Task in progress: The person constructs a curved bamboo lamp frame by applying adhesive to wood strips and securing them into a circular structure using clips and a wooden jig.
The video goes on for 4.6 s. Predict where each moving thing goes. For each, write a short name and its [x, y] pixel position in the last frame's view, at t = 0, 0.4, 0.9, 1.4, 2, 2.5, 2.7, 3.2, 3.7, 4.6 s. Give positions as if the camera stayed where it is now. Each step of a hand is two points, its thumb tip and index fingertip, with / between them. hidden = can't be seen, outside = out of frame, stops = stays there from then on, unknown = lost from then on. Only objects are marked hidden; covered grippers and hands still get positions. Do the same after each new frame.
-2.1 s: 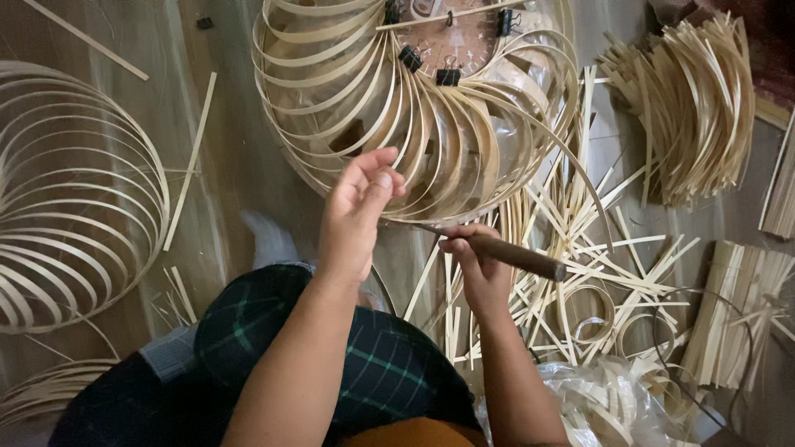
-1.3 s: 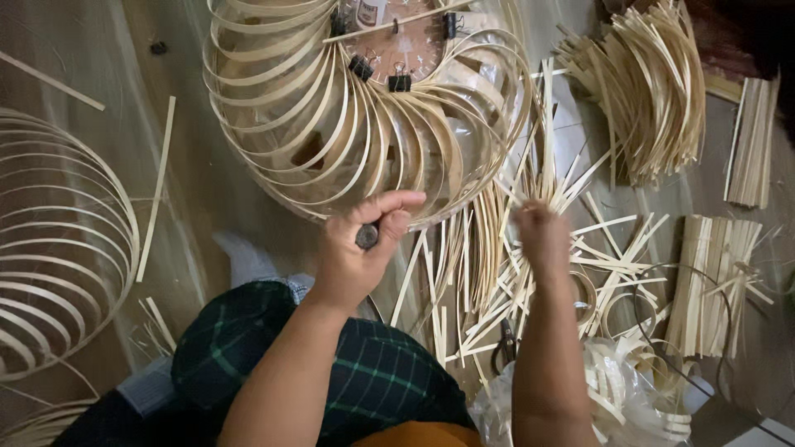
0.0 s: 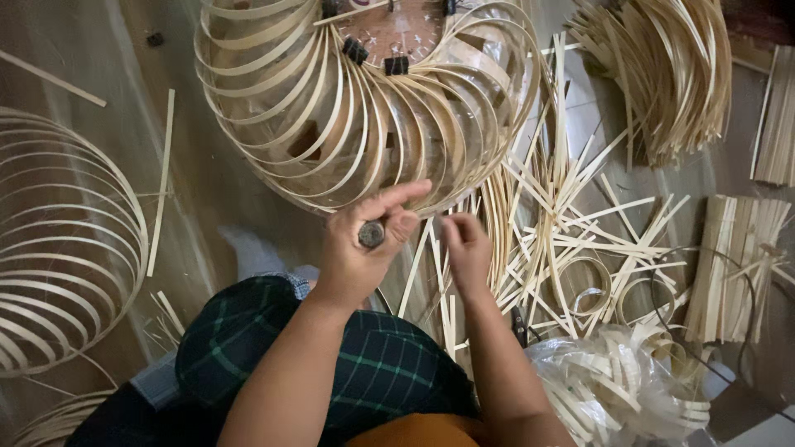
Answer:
wooden-handled knife: [371, 233] [387, 239] [394, 255] [362, 240] [439, 274] [593, 238] [575, 249] [580, 240] [539, 198] [528, 158]
bamboo lamp frame on round jig: [368, 68] [368, 68] [368, 68] [368, 68] [368, 68] [368, 68] [368, 68] [366, 73] [378, 64] [377, 50]
left hand: [417, 218]/[418, 189] [426, 223]/[426, 186] [437, 234]/[442, 204] [385, 198]/[387, 173] [464, 270]/[469, 214] [413, 249]/[416, 229] [399, 251]/[417, 222] [394, 255]/[406, 216] [381, 219]/[383, 219] [308, 179]/[302, 179]
right hand: [444, 221]/[444, 219] [423, 213]/[424, 216] [417, 223]/[425, 214] [416, 218]/[433, 215] [429, 236]/[431, 225] [506, 216]/[501, 214] [484, 225]/[483, 219] [489, 226]/[488, 223] [494, 183]/[494, 178] [496, 150]/[483, 141]

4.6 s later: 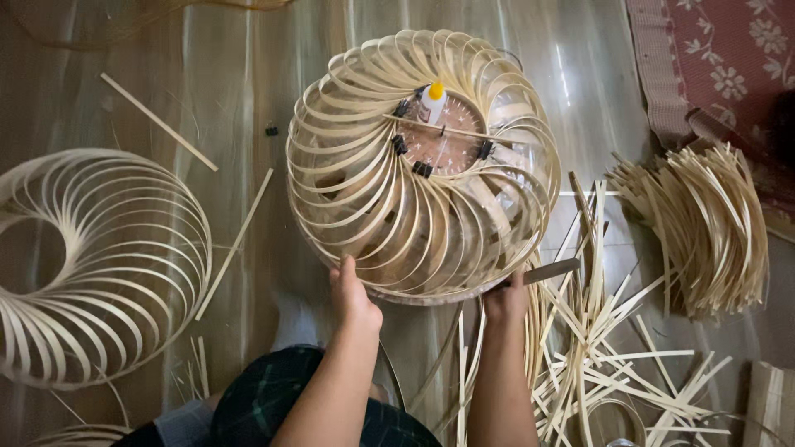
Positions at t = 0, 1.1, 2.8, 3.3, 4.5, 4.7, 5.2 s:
wooden-handled knife: [537, 274] [427, 377] hidden hidden hidden hidden hidden
bamboo lamp frame on round jig: [424, 165] [418, 182] [396, 185] stops
thin bamboo strip: hidden hidden hidden [454, 301] [460, 284] [479, 246] [466, 229]
left hand: [346, 256]/[341, 255] [315, 261]/[286, 247] [372, 243]/[376, 229] [452, 277]/[456, 263] [441, 270]/[441, 251] [428, 259]/[429, 229] [443, 262]/[429, 214]
right hand: [518, 260]/[508, 250] [516, 329]/[529, 324] [523, 335]/[526, 335] [490, 367]/[485, 359] [474, 301]/[468, 292] [496, 267]/[497, 260] [478, 243]/[481, 234]

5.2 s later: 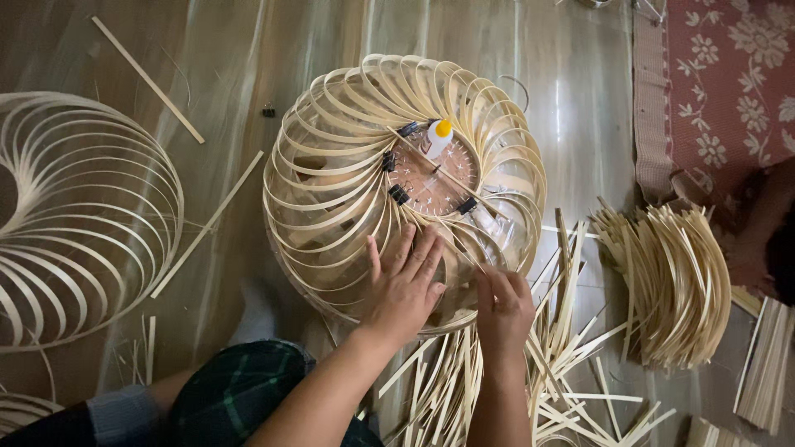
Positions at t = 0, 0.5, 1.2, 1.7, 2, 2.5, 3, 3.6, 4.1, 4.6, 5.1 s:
thin bamboo strip: [472, 258] [470, 257] [480, 269] [485, 286] [479, 294] [471, 264] [461, 246] [453, 244] [452, 245] [465, 261] [467, 262]
thin bamboo strip: hidden hidden hidden hidden hidden [542, 362] [543, 329] [539, 323] [535, 325] [496, 258] [499, 260]
left hand: [443, 286]/[441, 237] [446, 284]/[444, 235] [465, 296]/[459, 259] [472, 307]/[469, 302] [470, 303]/[471, 292] [435, 277]/[436, 243] [441, 281]/[438, 238] stops
right hand: [481, 274]/[485, 265] [482, 272]/[485, 263] [490, 276]/[493, 267] [482, 268]/[484, 262] [488, 261]/[491, 256] [481, 275]/[484, 264] [469, 253]/[471, 242] [462, 251]/[461, 238] [459, 250]/[460, 239] [508, 281]/[511, 259] [503, 274]/[502, 263]

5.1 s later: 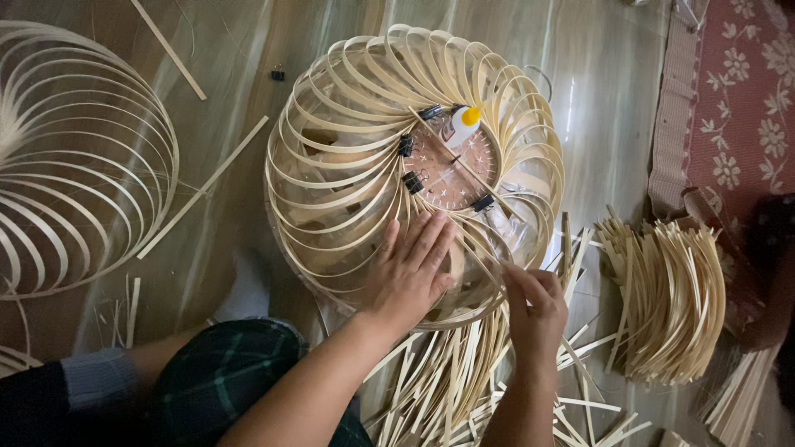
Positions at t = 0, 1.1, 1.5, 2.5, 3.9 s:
white glue bottle with yellow cap: [463, 125] [463, 125] [463, 125] [463, 125] [490, 251]
thin bamboo strip: [507, 261] [498, 247] [496, 247] hidden hidden
right hand: [508, 276]/[510, 264] [498, 264]/[503, 252] [498, 265]/[503, 253] [466, 145]/[505, 111] [479, 261]/[506, 240]

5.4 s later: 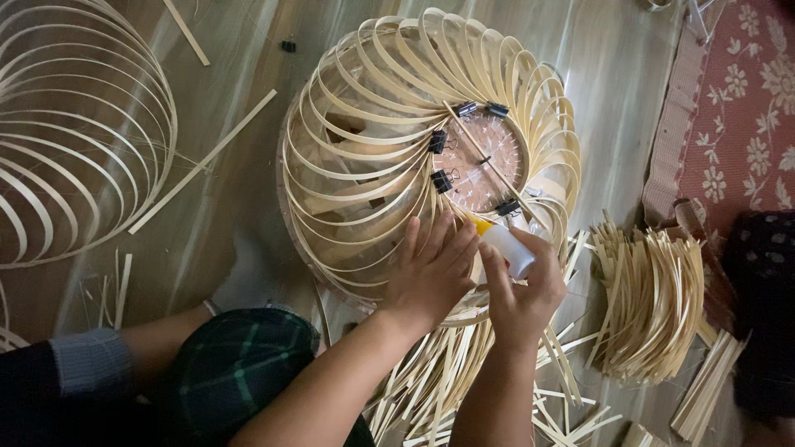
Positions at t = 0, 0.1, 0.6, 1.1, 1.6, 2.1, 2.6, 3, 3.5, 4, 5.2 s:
white glue bottle with yellow cap: [504, 247] [505, 248] [515, 254] [553, 244] [530, 151] [521, 155] stops
black binder clip: [507, 206] [507, 206] [507, 206] [507, 206] [507, 206] [507, 206] [507, 206] [508, 211] [502, 207] [465, 206] [464, 202]
thin bamboo strip: hidden hidden [489, 262] [503, 266] [506, 271] [509, 276] [512, 281] [512, 277] [512, 277] hidden hidden
thin bamboo strip: hidden hidden hidden [513, 261] [517, 268] [521, 275] [524, 282] [523, 279] [524, 279] hidden hidden
left hand: [468, 270]/[473, 233] [469, 276]/[473, 236] [470, 283]/[476, 231] stops
right hand: [487, 244]/[515, 233] [488, 243]/[514, 231] [500, 247]/[523, 240] [551, 248]/[562, 238] [516, 154]/[552, 142] [505, 168]/[549, 154] [508, 225]/[512, 196] [512, 220]/[511, 200] [505, 216]/[509, 202] [474, 211]/[474, 189] [474, 215]/[485, 185]

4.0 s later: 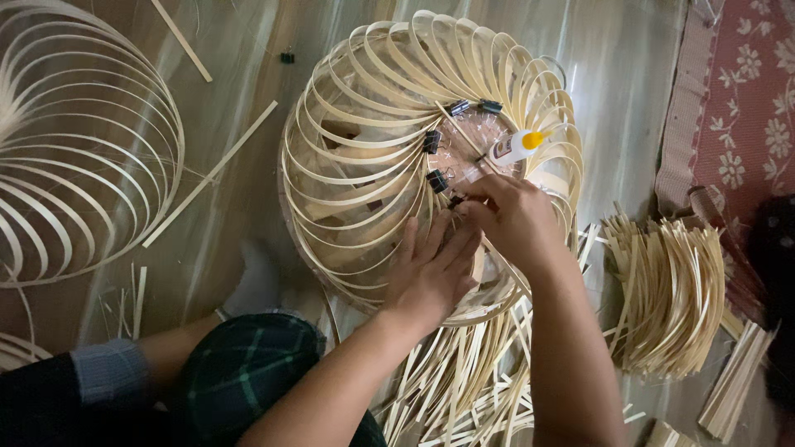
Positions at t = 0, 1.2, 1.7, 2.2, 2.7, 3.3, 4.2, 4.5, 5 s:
wooden-handled knife: hidden hidden hidden hidden hidden hidden [385, 370] [385, 370] [415, 359]
black binder clip: [457, 202] [457, 198] [458, 203] [456, 203] [454, 202] [492, 197] stops
left hand: [471, 280]/[477, 233] [472, 279]/[477, 229] [472, 275]/[475, 229] [469, 277]/[475, 228] [471, 277]/[473, 228] [470, 277]/[479, 229] [450, 250]/[441, 209] [404, 235]/[400, 208] [365, 233]/[362, 214]
right hand: [466, 207]/[465, 185] [468, 211]/[477, 181] [470, 222]/[485, 189] [466, 193]/[466, 182] [461, 200]/[469, 180] [468, 210]/[484, 176] [428, 321]/[421, 312] [419, 336]/[416, 326] [401, 362]/[403, 362]

